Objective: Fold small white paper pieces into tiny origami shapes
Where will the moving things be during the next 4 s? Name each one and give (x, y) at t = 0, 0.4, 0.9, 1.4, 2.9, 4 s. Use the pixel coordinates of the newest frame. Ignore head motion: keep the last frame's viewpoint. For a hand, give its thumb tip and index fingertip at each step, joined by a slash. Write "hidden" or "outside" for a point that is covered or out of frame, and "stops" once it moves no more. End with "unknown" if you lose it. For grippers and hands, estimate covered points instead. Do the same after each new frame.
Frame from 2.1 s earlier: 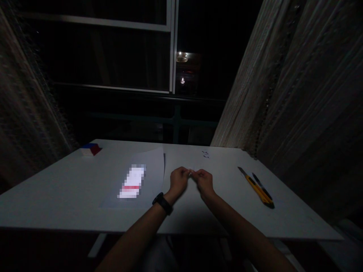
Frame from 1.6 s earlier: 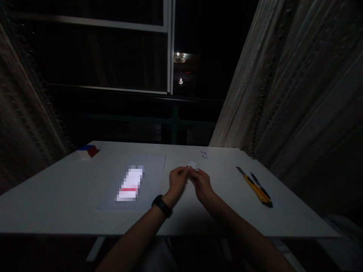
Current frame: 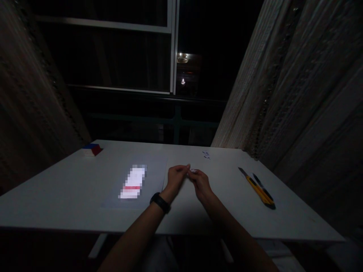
left hand: (191, 167)/(191, 169) (190, 167)/(190, 171) (195, 175)/(192, 176) (195, 173)/(191, 169) (195, 176)/(191, 177) (191, 170)/(189, 175)
right hand: (189, 174)/(192, 174) (190, 171)/(194, 170) (190, 175)/(193, 170) (191, 175)/(193, 170) (195, 169)/(194, 171) (198, 171)/(197, 175)

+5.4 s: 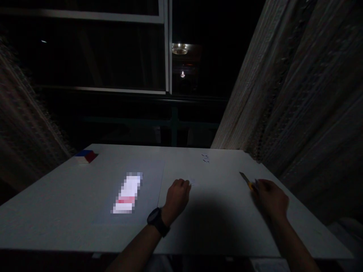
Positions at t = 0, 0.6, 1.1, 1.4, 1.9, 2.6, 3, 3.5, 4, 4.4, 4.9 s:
tiny folded white paper piece: (192, 182) (194, 172) (197, 173) (197, 171) (196, 170) (196, 169) (195, 169) hidden hidden hidden hidden
black pen: hidden (259, 178) (252, 164) (246, 154) (204, 153) (201, 155) (198, 155) stops
left hand: (190, 185)/(189, 187) (193, 176)/(191, 177) (197, 183)/(198, 176) (199, 184)/(199, 179) (198, 181)/(201, 175) stops
right hand: (257, 183)/(258, 182) (260, 176)/(265, 177) unknown

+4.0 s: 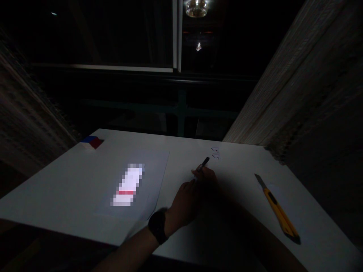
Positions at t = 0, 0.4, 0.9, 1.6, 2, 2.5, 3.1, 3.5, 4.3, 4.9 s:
black pen: (201, 167) (201, 167) (202, 167) (206, 166) (206, 166) (205, 167) (213, 166) hidden hidden (205, 175)
left hand: (199, 198)/(206, 188) (199, 198)/(205, 188) (199, 198)/(206, 187) (199, 198)/(206, 188) (199, 198)/(206, 187) (200, 198)/(207, 187) (199, 199)/(205, 188) (197, 201)/(202, 190) (188, 194)/(183, 196) (190, 194)/(184, 197)
right hand: (193, 171)/(197, 175) (193, 171)/(196, 174) (193, 170)/(197, 174) (197, 170)/(200, 174) (197, 170)/(199, 175) (196, 171)/(199, 176) (201, 167)/(202, 170) (207, 179)/(212, 182) (201, 188)/(205, 188) (195, 176)/(202, 176)

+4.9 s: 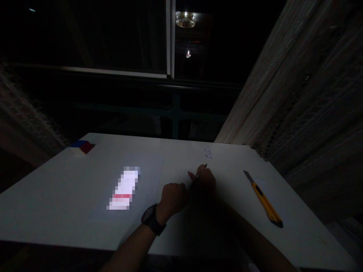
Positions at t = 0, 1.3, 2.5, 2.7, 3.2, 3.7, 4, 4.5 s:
tiny folded white paper piece: (192, 178) (210, 162) (210, 164) stops
black pen: (201, 172) (215, 163) (270, 186) (264, 187) (264, 193) stops
left hand: (187, 190)/(182, 194) (186, 190)/(183, 192) (187, 191)/(183, 192) (187, 192)/(182, 192) (186, 196)/(182, 194) (121, 201)/(120, 188) (120, 195)/(120, 183) (124, 199)/(114, 189)
right hand: (191, 174)/(198, 174) (213, 166)/(214, 162) (265, 185)/(268, 181) (261, 189)/(261, 186) (220, 175)/(221, 172) (150, 165)/(149, 160) (148, 166)/(149, 162) (143, 169)/(148, 169)

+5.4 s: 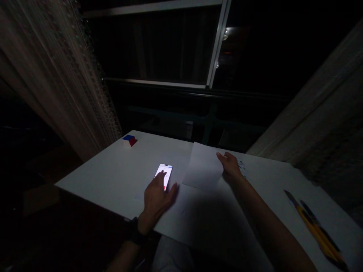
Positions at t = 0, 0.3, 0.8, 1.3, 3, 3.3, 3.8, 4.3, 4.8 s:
white paper sheet: (204, 166) (226, 190) (235, 190) (238, 199) (227, 208) (227, 198) (228, 190) (233, 190) (229, 208)
left hand: (176, 184)/(167, 172) (210, 173)/(208, 172) (218, 170)/(213, 172) (215, 172)/(211, 164) (234, 188)/(233, 185) (221, 175)/(227, 180) (210, 172)/(214, 175) (218, 175)/(221, 172) (230, 187)/(230, 187)
right hand: (217, 154)/(223, 160) (231, 165)/(237, 170) (249, 194)/(240, 185) (249, 195)/(240, 188) (249, 176)/(235, 177) (228, 181)/(226, 169) (244, 181)/(262, 171) (254, 179)/(257, 172) (239, 192)/(233, 176)

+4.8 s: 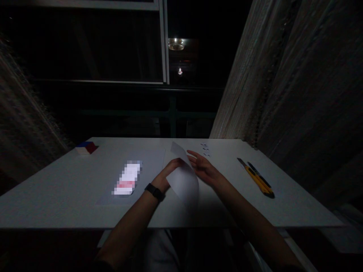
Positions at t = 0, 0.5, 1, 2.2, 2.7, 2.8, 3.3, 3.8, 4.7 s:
white paper sheet: (184, 176) (178, 173) (201, 173) (210, 176) (195, 168) (193, 168) (187, 171) (187, 176) (192, 171)
left hand: (187, 161)/(188, 162) (194, 162)/(197, 166) (184, 156)/(182, 158) (182, 164)/(184, 158) (173, 148)/(169, 148) (172, 148)/(170, 150) (181, 155)/(181, 157) (182, 154)/(182, 162) (185, 159)/(187, 154)
right hand: (194, 163)/(190, 153) (194, 161)/(195, 165) (204, 159)/(206, 162) (216, 166)/(210, 161) (203, 161)/(198, 156) (201, 162)/(196, 157) (203, 162)/(194, 153) (180, 170)/(183, 150) (189, 156)/(194, 152)

